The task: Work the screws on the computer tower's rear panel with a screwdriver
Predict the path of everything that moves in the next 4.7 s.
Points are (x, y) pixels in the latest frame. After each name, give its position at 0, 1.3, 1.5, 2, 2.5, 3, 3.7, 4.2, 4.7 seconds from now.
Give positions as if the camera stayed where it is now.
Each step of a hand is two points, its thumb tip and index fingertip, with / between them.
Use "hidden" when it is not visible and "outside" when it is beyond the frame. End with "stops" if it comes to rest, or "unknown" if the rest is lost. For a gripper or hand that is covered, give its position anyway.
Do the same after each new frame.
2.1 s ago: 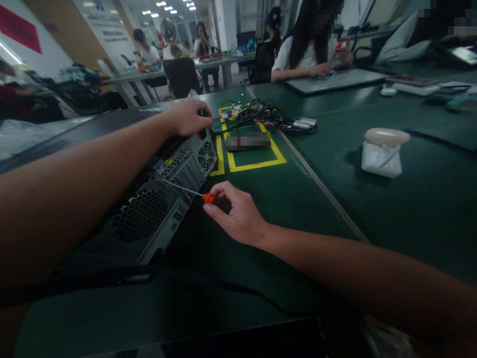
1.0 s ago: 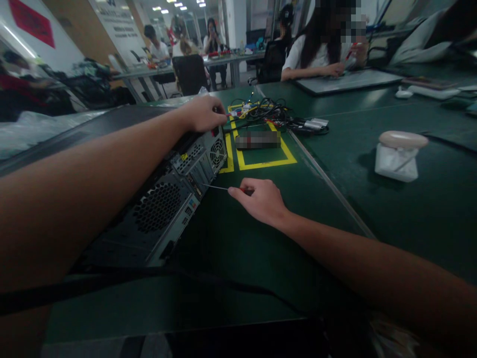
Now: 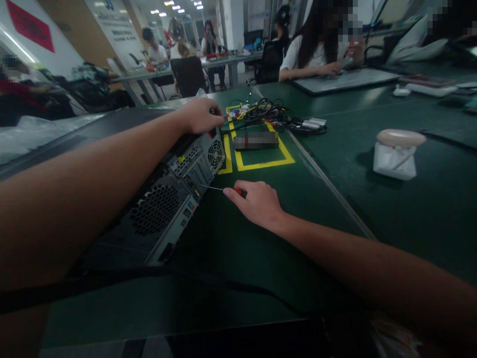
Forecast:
red and black screwdriver: (234, 191) (223, 195) (224, 190) (215, 192) (218, 188) (217, 191) stops
right hand: (224, 187)/(237, 200) (218, 201)/(226, 198) (218, 197)/(226, 194) (213, 200)/(219, 194) (218, 193)/(217, 190) (218, 198)/(221, 194) (216, 199)/(219, 193) (215, 198)/(216, 195) (216, 202)/(220, 196)

